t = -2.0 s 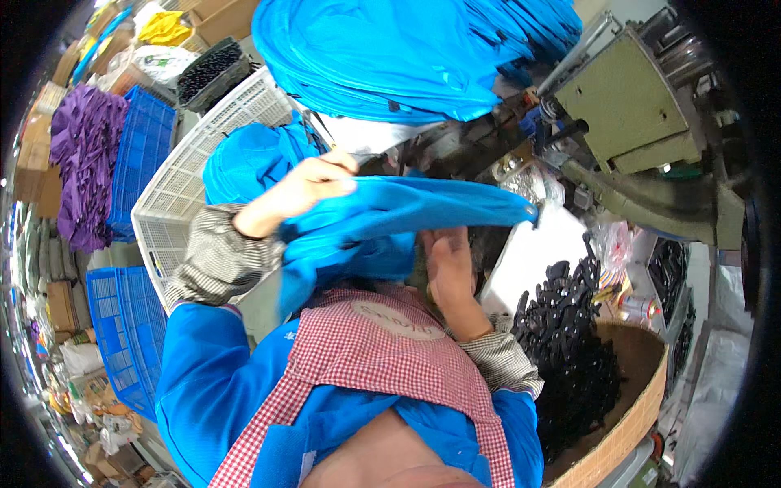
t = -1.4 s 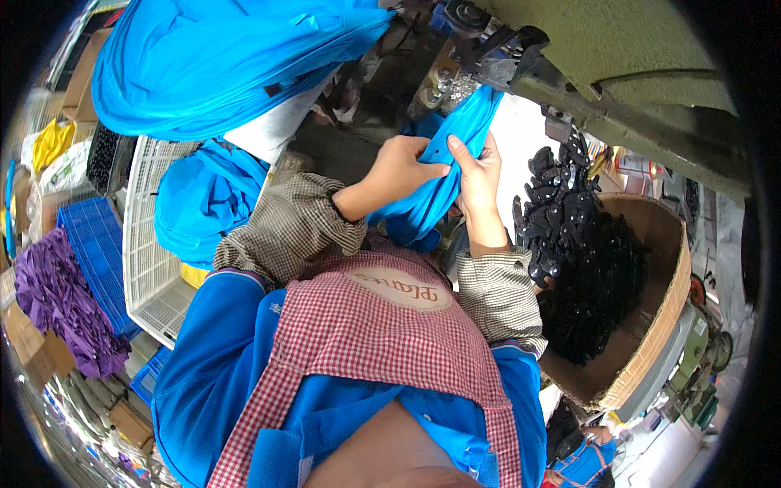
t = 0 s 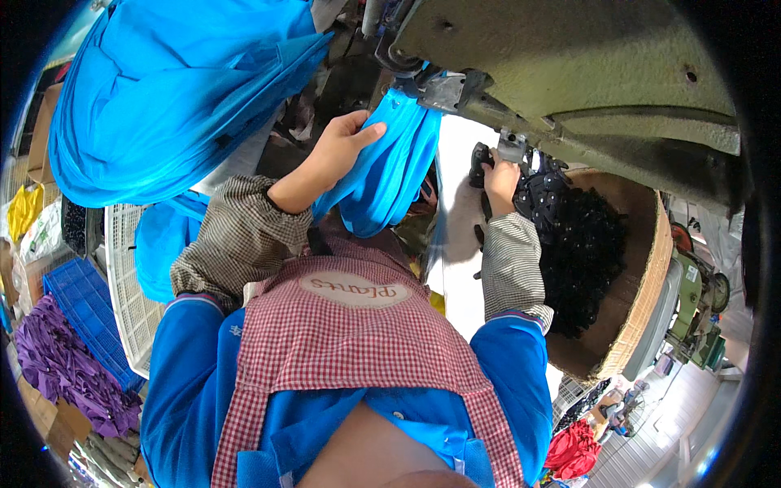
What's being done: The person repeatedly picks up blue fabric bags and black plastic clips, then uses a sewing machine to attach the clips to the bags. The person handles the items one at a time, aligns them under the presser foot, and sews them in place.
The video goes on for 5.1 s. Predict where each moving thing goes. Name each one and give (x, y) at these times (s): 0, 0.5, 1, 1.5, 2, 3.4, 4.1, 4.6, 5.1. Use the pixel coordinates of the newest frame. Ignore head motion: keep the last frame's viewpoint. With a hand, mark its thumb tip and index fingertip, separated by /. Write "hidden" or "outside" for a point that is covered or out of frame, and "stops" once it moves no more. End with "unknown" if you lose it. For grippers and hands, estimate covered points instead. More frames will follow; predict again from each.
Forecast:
blue fabric bag: (390, 165) (391, 165) (385, 174) (390, 178) (393, 198) (386, 152) (374, 130) (375, 139) (388, 145)
black plastic hinged clip: (480, 165) (465, 149) (410, 118) (398, 157) (370, 230) (355, 143) (382, 151) (391, 147) (379, 144)
left hand: (385, 125)/(390, 128) (390, 133)/(402, 133) (397, 133)/(407, 135) (395, 129)/(403, 139) (384, 221)/(396, 206) (401, 101)/(404, 95) (390, 109)/(399, 110) (394, 153)/(401, 145) (379, 146)/(384, 141)
right hand: (485, 165)/(494, 150) (486, 143)/(484, 150) (420, 132)/(419, 110) (441, 111)/(439, 114) (431, 106)/(433, 107) (436, 111)/(430, 100) (410, 121)/(406, 146) (409, 124)/(417, 144) (430, 105)/(434, 92)

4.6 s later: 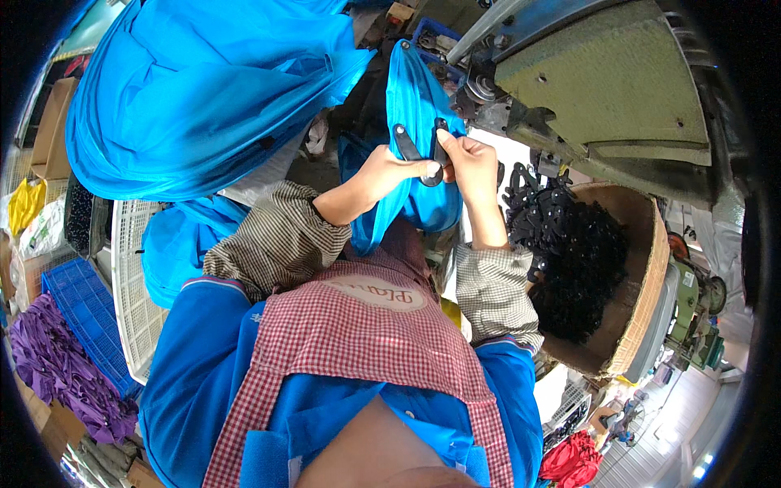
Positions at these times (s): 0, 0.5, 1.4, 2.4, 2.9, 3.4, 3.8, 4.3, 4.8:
blue fabric bag: (412, 152) (417, 160) (359, 217) (418, 224) (420, 199) (411, 164) (412, 174) (411, 173) (381, 165)
black plastic hinged clip: (426, 161) (417, 157) (373, 245) hidden hidden hidden hidden hidden hidden
black plastic hinged clip: hidden hidden hidden (496, 176) (496, 176) (496, 176) (496, 176) (505, 178) (486, 230)
left hand: (431, 167)/(435, 159) (418, 159)/(421, 155) (365, 247)/(370, 219) (412, 234)/(388, 216) (434, 183)/(438, 167) (438, 128)/(442, 127) (422, 145)/(423, 144) (411, 138)/(400, 130) (390, 109)/(387, 118)
right hand: (442, 140)/(448, 159) (452, 123)/(455, 112) (446, 113)/(438, 109) (433, 220)/(431, 206) (451, 158)/(442, 152) (449, 118)/(453, 106) (466, 137)/(447, 128) (511, 169)/(502, 169) (502, 227)/(486, 216)

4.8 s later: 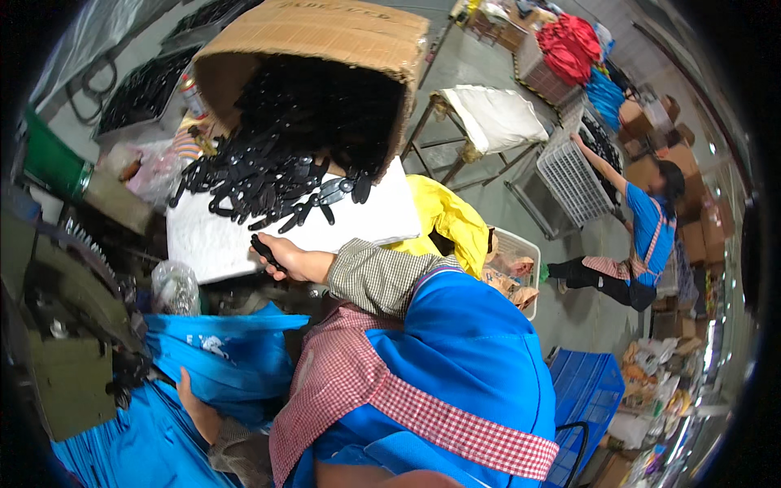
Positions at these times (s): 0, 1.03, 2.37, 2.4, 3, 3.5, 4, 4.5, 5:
blue fabric bag: (226, 360) (227, 354) (221, 352) (222, 353) (220, 353) (221, 355) (221, 359) (219, 363) (226, 342)
black plastic hinged clip: (265, 253) (295, 248) (315, 242) (316, 243) (320, 242) (222, 253) (199, 337) (200, 335) (194, 341)
left hand: (178, 367)/(190, 357) (178, 369)/(191, 357) (170, 365)/(192, 354) (170, 366)/(190, 355) (179, 376)/(194, 364) (194, 380)/(186, 364) (188, 356)/(188, 343) (185, 359)/(190, 345) (182, 360)/(189, 346)
right hand: (260, 235)/(253, 253) (284, 230)/(283, 245) (308, 227)/(306, 235) (309, 227)/(307, 235) (316, 228)/(314, 235) (226, 258)/(212, 239) (184, 333)/(174, 325) (186, 327)/(181, 300) (189, 302)/(187, 293)

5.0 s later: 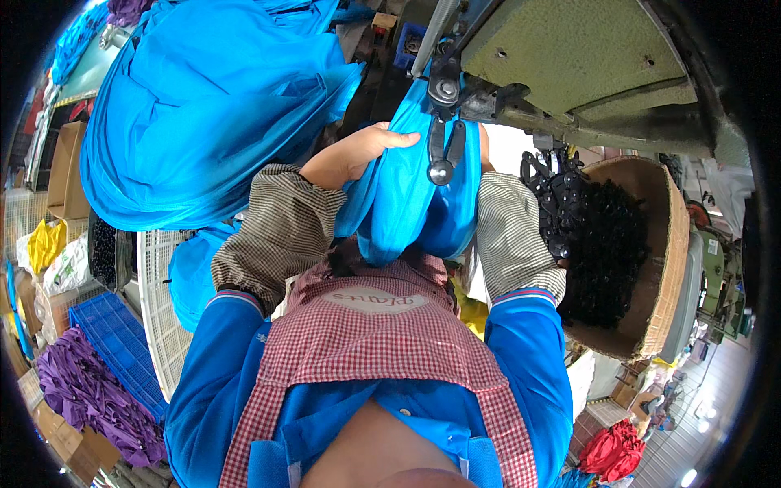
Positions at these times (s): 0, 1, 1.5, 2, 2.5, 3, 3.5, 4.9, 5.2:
blue fabric bag: (412, 177) (403, 170) (411, 166) (408, 160) (414, 173) (363, 161) (242, 319) hidden hidden
blue fabric bag: (207, 122) (207, 122) (207, 122) (207, 122) (207, 122) (207, 122) (207, 122) (218, 244) (386, 220)
black plastic hinged clip: (443, 156) (397, 191) (413, 168) (428, 170) (422, 159) (357, 184) (262, 332) hidden hidden
left hand: (421, 138)/(423, 140) (417, 143)/(420, 133) (432, 118)/(432, 117) (424, 118)/(425, 121) (408, 133)/(414, 127) (339, 157)/(337, 149) (259, 312)/(232, 306) (211, 243)/(204, 238) (326, 231)/(315, 232)
right hand: (443, 127)/(448, 123) (426, 171)/(423, 167) (437, 132)/(426, 137) (443, 143)/(448, 165) (463, 123)/(467, 134) (461, 120)/(463, 113) (462, 108)/(462, 111) (409, 182)/(404, 175) (427, 217)/(421, 185)

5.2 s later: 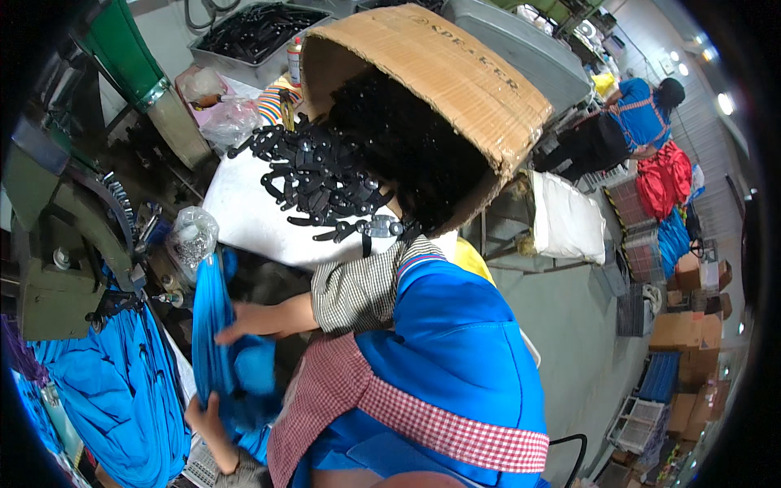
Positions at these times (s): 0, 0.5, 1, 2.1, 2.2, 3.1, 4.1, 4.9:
blue fabric bag: (226, 354) (223, 307) (213, 312) (206, 311) (204, 307) (207, 316) (198, 324) (193, 329)
black plastic hinged clip: hidden hidden hidden hidden hidden (200, 285) (199, 321) (207, 365)
left hand: (209, 397)/(207, 403) (220, 349)/(224, 349) (205, 303)/(209, 299) (178, 306)/(188, 298) (178, 307)/(189, 299) (180, 300)/(186, 290) (190, 314)/(196, 309) (179, 331)/(183, 322)
right hand: (218, 339)/(213, 315) (220, 288)/(214, 267) (189, 284)/(183, 265) (214, 264)/(222, 269) (276, 223)/(287, 218) (193, 267)/(191, 250) (218, 243)/(221, 241) (209, 317)/(205, 312)

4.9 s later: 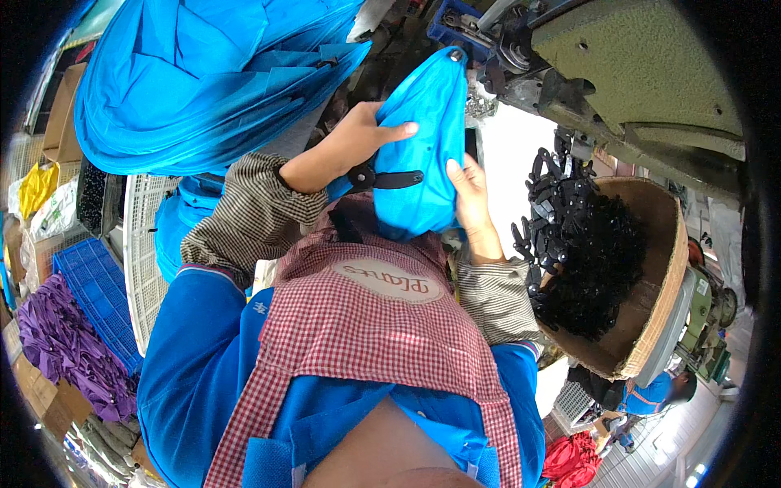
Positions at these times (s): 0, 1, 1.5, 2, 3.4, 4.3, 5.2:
blue fabric bag: (421, 146) (448, 140) (443, 138) (435, 133) (387, 159) (373, 223) (432, 181)
black plastic hinged clip: (376, 177) (430, 139) (421, 138) (437, 137) (394, 197) hidden hidden
left hand: (417, 131)/(412, 123) (465, 102)/(465, 95) (453, 93)/(454, 90) (451, 100)/(454, 99) (397, 200)/(391, 165) (334, 222)/(321, 194) (452, 168)/(452, 152)
right hand: (446, 166)/(437, 151) (469, 115)/(460, 109) (458, 108)/(448, 104) (469, 119)/(464, 145) (486, 94)/(482, 95) (393, 254)/(387, 249) (469, 144)/(460, 135)

